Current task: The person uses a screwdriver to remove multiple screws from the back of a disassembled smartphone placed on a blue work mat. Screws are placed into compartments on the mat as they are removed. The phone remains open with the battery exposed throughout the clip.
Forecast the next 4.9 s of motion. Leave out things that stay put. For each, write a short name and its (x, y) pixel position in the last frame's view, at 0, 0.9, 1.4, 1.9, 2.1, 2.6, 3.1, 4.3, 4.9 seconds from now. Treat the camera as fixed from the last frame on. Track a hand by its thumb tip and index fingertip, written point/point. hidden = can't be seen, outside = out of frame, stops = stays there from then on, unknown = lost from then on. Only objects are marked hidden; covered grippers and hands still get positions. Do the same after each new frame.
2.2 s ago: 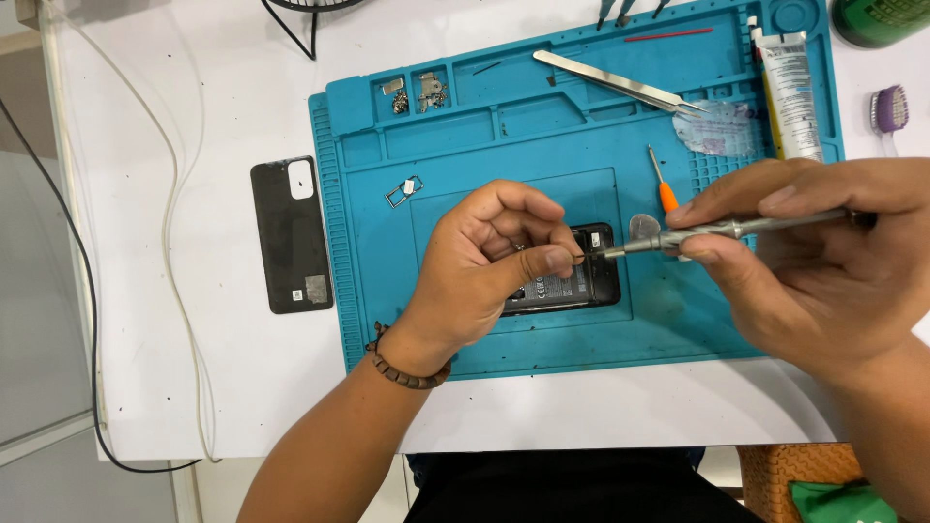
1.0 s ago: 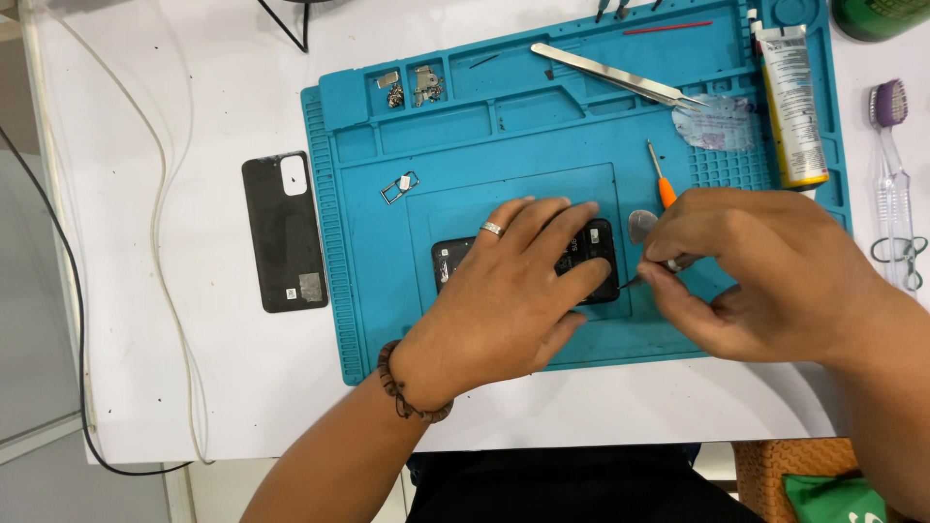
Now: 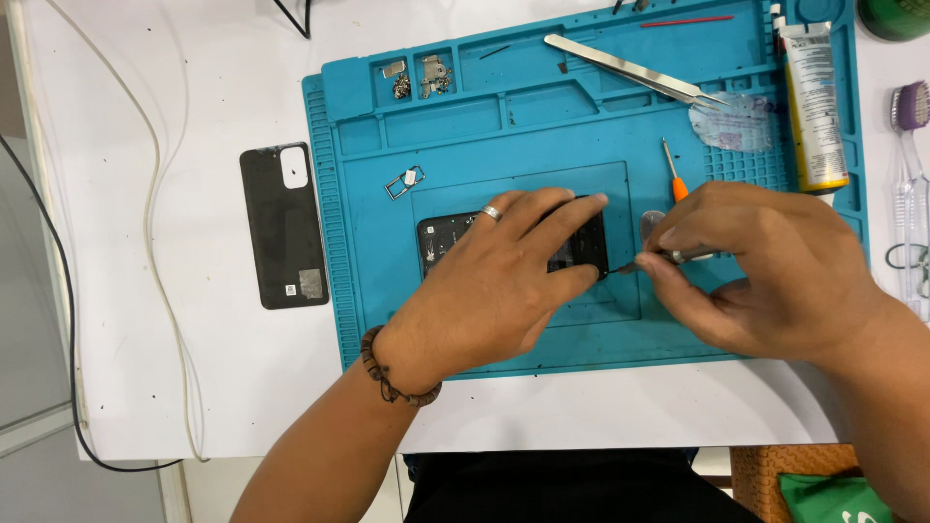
silver precision screwdriver: (674, 257) (655, 267) (656, 263) (658, 263) (662, 266) (647, 267) (649, 265) (662, 256) (670, 254)
left hand: (562, 289)/(584, 278) (562, 272)/(592, 279) (563, 272)/(587, 283) (567, 274)/(586, 286) (571, 277)/(588, 281) (564, 274)/(588, 282) (569, 279)/(584, 283) (583, 281)/(597, 284) (586, 279)/(596, 283)
right hand: (639, 264)/(670, 237) (622, 297)/(652, 254) (631, 285)/(652, 247) (647, 269)/(656, 252) (625, 277)/(664, 247) (629, 276)/(660, 261) (637, 274)/(659, 260) (659, 266)/(670, 244) (648, 265)/(679, 245)

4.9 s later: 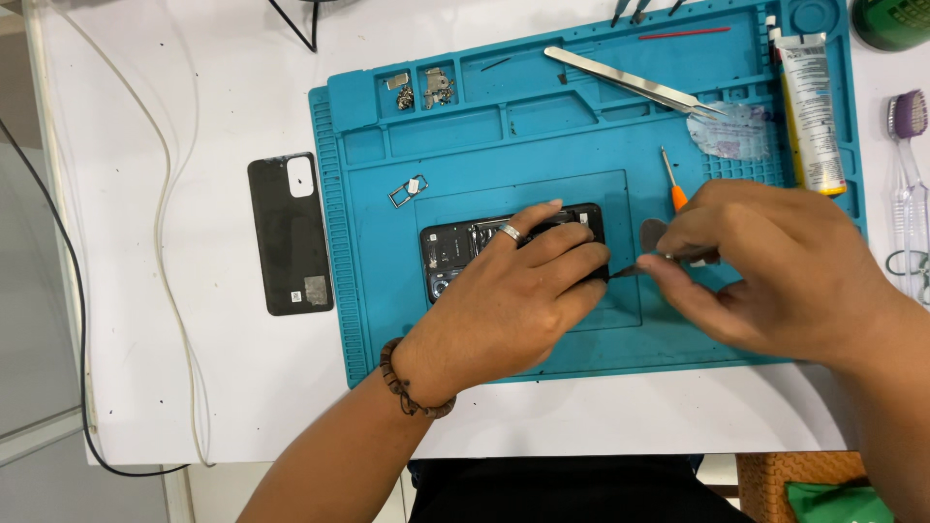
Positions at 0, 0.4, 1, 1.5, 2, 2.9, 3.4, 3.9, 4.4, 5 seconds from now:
right hand: (647, 271)/(677, 252) (645, 269)/(665, 251) (638, 274)/(688, 248) (636, 273)/(687, 250) (638, 277)/(685, 248) (643, 274)/(679, 247) (645, 270)/(695, 250) (635, 281)/(689, 258) (630, 288)/(686, 252) (647, 283)/(667, 256)

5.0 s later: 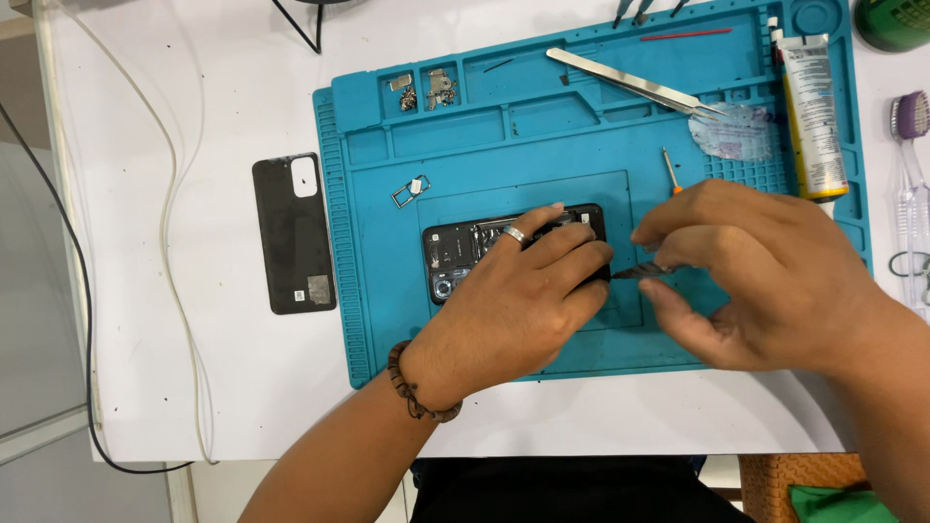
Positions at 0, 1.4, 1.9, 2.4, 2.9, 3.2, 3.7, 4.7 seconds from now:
silver precision screwdriver: (657, 269) (655, 272) (654, 276) (689, 291) (712, 264) (717, 252) (742, 217) (720, 234)
left hand: (592, 284)/(593, 293) (587, 286)/(594, 293) (593, 297)/(600, 286) (494, 115)/(507, 131) (475, 105)/(492, 130) (468, 111)/(489, 142) (535, 138)/(535, 148) (566, 229)/(554, 191)
right hand: (646, 283)/(666, 256) (643, 287)/(666, 263) (654, 282)/(674, 273) (626, 297)/(694, 286) (658, 257)/(727, 261) (671, 256)/(737, 253) (724, 218)/(800, 212) (714, 254)/(788, 237)

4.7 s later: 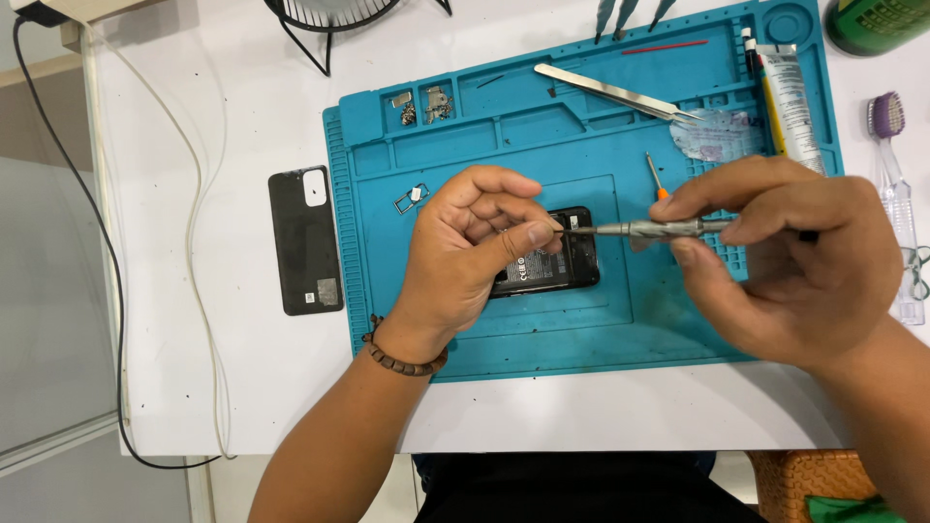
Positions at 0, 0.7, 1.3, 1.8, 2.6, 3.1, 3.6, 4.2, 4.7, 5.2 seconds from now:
silver precision screwdriver: (686, 228) (685, 215) (692, 210) (674, 231) (637, 259) (623, 271) (628, 274) (612, 274) (629, 270) (632, 270)
left hand: (545, 227)/(534, 193) (566, 239)/(557, 201) (538, 218)/(514, 178) (533, 220)/(522, 227) (554, 285)/(550, 292) (553, 284)/(558, 294) (552, 277)/(551, 299) (555, 279)/(554, 299) (565, 282)/(557, 300) (566, 285)/(558, 300)
right hand: (683, 248)/(744, 228) (674, 232)/(751, 202) (677, 228)/(763, 191) (645, 233)/(696, 208) (615, 265)/(646, 247) (597, 296)/(629, 260) (596, 295)/(633, 262) (612, 282)/(624, 268) (604, 279)/(641, 260) (598, 283)/(643, 260)

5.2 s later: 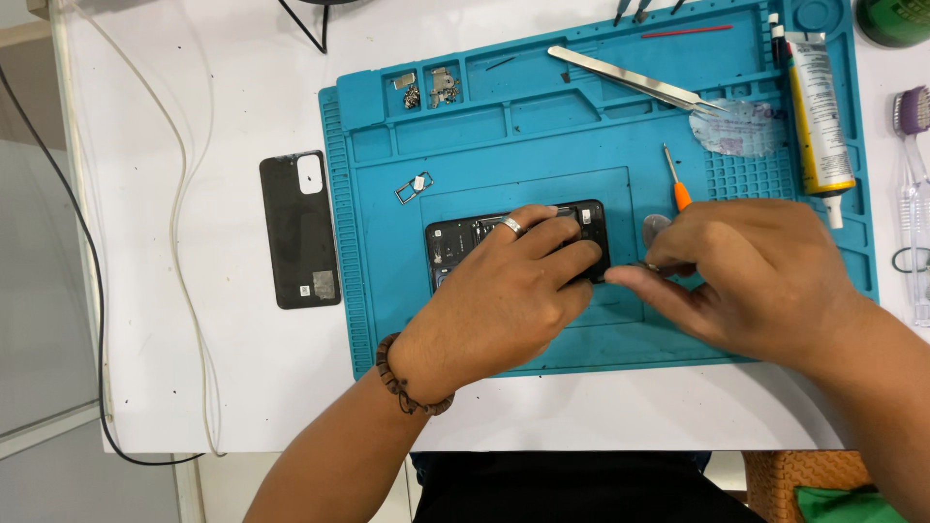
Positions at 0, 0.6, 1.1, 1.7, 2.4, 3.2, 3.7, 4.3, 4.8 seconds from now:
silver precision screwdriver: (652, 267) (648, 265) (642, 269) (632, 267) (653, 267) (636, 269) (637, 276) (642, 279) (647, 282)
left hand: (580, 281)/(571, 296) (573, 283)/(576, 296) (576, 282)/(573, 297) (578, 282)/(576, 291) (583, 284)/(584, 290) (578, 280)/(575, 294) (588, 273)/(587, 290) (575, 289)/(596, 291) (589, 290)/(604, 286)
right hand: (615, 280)/(665, 257) (625, 288)/(650, 255) (629, 281)/(652, 258) (634, 269)/(650, 261) (615, 280)/(664, 259) (621, 275)/(650, 262) (631, 275)/(657, 268) (621, 290)/(659, 272) (628, 296)/(651, 275)

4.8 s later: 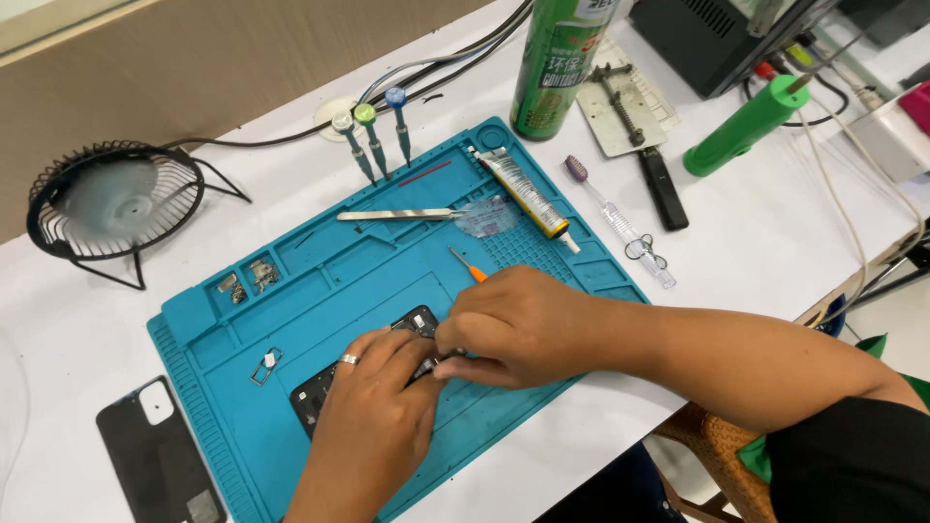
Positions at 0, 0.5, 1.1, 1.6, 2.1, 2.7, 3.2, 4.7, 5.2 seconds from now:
silver precision screwdriver: (448, 354) (449, 355) (457, 360) (466, 346) (468, 338) (471, 334) (469, 335) (310, 420) (294, 439)
left hand: (436, 381)/(448, 371) (384, 357)/(392, 352) (297, 294)/(301, 290) (327, 268)/(342, 281) (323, 269)/(338, 284) (328, 268)/(325, 278) (334, 266)/(338, 248) (256, 483)/(249, 457) (260, 475)/(243, 460)
right hand: (439, 372)/(449, 348) (442, 384)/(445, 346) (447, 371)/(446, 356) (452, 364)/(460, 336) (456, 359)/(463, 325) (458, 354)/(464, 316) (456, 356)/(458, 316) (324, 434)/(330, 393) (308, 460)/(301, 431)

